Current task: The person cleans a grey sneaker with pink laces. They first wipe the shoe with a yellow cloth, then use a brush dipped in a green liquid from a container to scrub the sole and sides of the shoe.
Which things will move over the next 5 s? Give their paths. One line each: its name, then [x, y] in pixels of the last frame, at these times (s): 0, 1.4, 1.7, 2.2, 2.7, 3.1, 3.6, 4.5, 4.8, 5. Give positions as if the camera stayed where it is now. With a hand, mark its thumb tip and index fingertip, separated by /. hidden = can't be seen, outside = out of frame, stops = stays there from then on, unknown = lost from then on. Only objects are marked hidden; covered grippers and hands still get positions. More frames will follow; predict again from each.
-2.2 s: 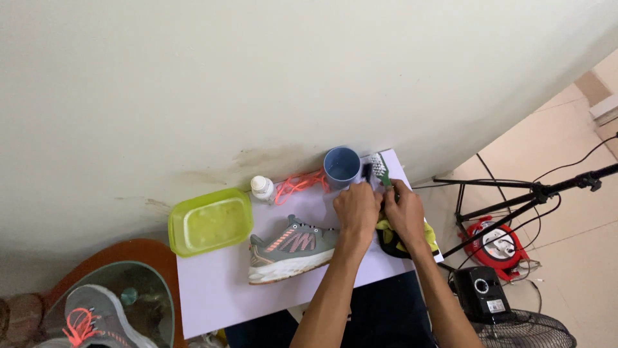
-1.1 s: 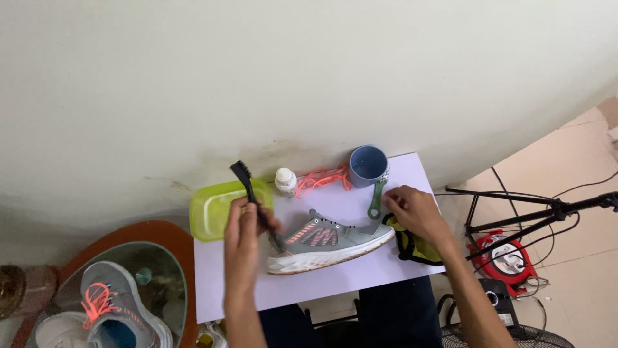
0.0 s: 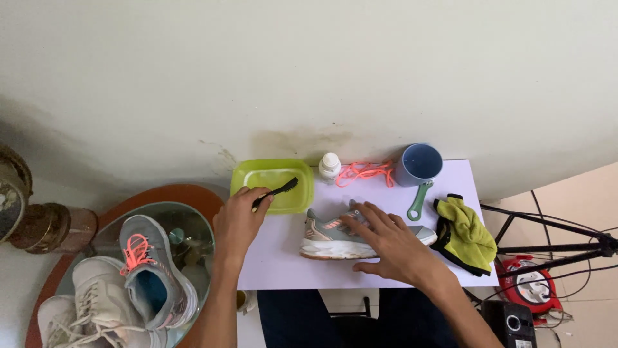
black toothbrush-style brush: [271, 194] [290, 259] [325, 261] [329, 262] [318, 263] [267, 259] [263, 260] [304, 262] [289, 261] [317, 259]
grey unlaced sneaker with pink stripes: [359, 236] [341, 243] stops
left hand: [272, 198]/[270, 192] [288, 262]/[285, 262] [322, 256]/[314, 267] [325, 258]/[315, 267] [315, 261]/[309, 266] [262, 262]/[260, 264] [258, 261]/[256, 266] [300, 264]/[297, 263] [288, 262]/[286, 264] [316, 260]/[311, 260]
right hand: [356, 269]/[342, 217] [343, 269]/[332, 219] stops

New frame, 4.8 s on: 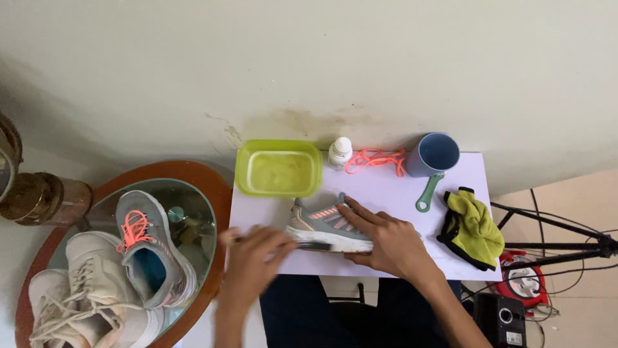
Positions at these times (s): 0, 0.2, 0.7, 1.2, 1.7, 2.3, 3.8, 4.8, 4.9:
black toothbrush-style brush: [295, 245] [325, 244] [338, 240] [334, 236] [342, 236] [332, 238] [275, 228] [302, 228] [279, 227]
left hand: [294, 246]/[292, 247] [324, 246]/[318, 245] [335, 242]/[324, 243] [329, 234]/[317, 241] [338, 232]/[330, 236] [331, 238]/[323, 238] [270, 227]/[267, 233] [303, 227]/[296, 232] [278, 226]/[271, 232]

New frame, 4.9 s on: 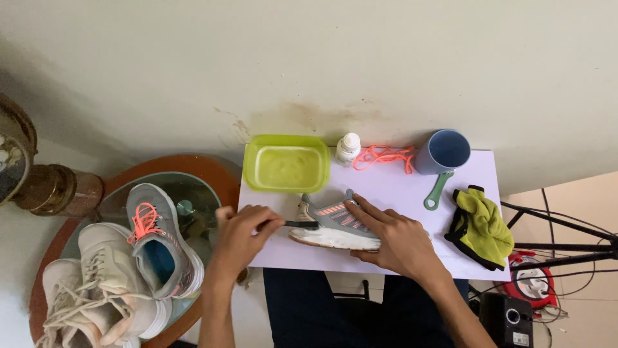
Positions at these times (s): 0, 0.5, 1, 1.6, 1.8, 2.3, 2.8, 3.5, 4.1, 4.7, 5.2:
black toothbrush-style brush: [286, 223] [309, 227] [329, 240] [312, 241] [279, 235] [285, 236] [301, 237] [279, 235] [269, 236] [286, 235] [280, 227]
left hand: [284, 222]/[277, 229] [309, 225]/[303, 231] [327, 242]/[319, 240] [311, 244]/[306, 241] [275, 238]/[272, 238] [282, 239]/[281, 235] [301, 237]/[295, 239] [276, 235]/[272, 238] [266, 241]/[262, 239] [283, 237]/[282, 236] [279, 226]/[272, 233]

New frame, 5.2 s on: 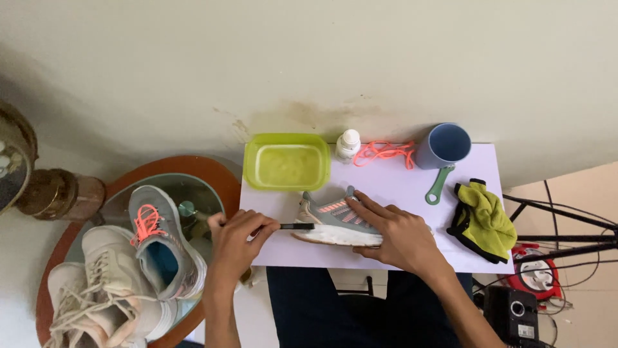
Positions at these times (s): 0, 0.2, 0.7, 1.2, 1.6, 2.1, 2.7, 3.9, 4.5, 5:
black toothbrush-style brush: [281, 226] [331, 229] [292, 223] [279, 221] [340, 230] [333, 241] [326, 240] [338, 231] [343, 227] [347, 228]
left hand: [280, 225]/[273, 232] [332, 228]/[323, 231] [290, 221]/[286, 227] [277, 218]/[271, 226] [339, 228]/[332, 230] [333, 241]/[323, 242] [327, 240]/[320, 240] [336, 228]/[328, 230] [341, 224]/[332, 226] [346, 225]/[338, 226]

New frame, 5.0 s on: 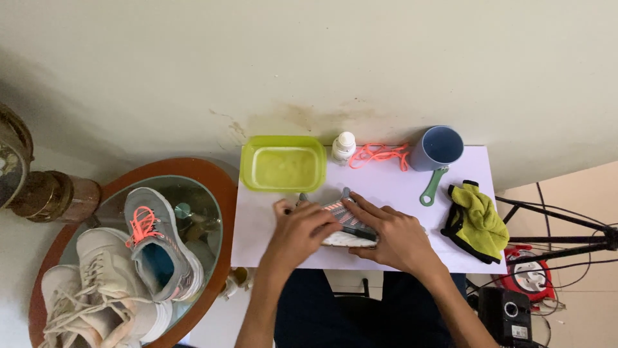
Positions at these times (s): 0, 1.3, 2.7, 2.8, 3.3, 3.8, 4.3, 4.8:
black toothbrush-style brush: [344, 229] [338, 243] [285, 237] [305, 239] [284, 238] [279, 241] [277, 242] [285, 244]
left hand: [343, 227]/[335, 228] [335, 245]/[330, 241] [283, 238]/[272, 245] [307, 242]/[294, 245] [285, 243]/[270, 246] [277, 242]/[265, 250] [274, 244]/[264, 252] [285, 246]/[273, 252]

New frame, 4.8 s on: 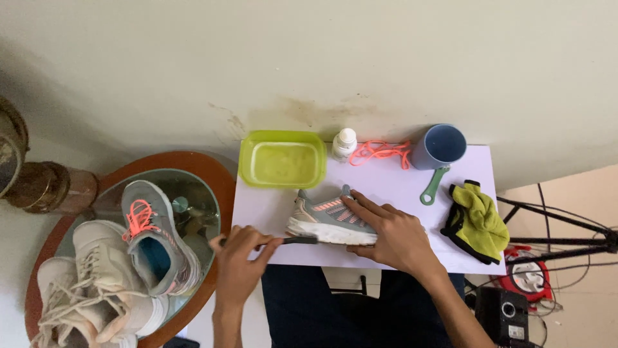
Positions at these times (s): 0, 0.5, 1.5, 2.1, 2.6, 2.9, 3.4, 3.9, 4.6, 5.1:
black toothbrush-style brush: [282, 241] [277, 203] [272, 182] [282, 238] [274, 236] [325, 242] [318, 241] [298, 239] [324, 243] [294, 235]
left hand: [282, 243]/[270, 249] [275, 205]/[268, 208] [255, 194]/[252, 181] [278, 246]/[272, 244] [270, 242]/[264, 240] [322, 245]/[313, 243] [314, 243]/[306, 242] [297, 243]/[288, 243] [323, 243]/[313, 245] [292, 237]/[286, 238]

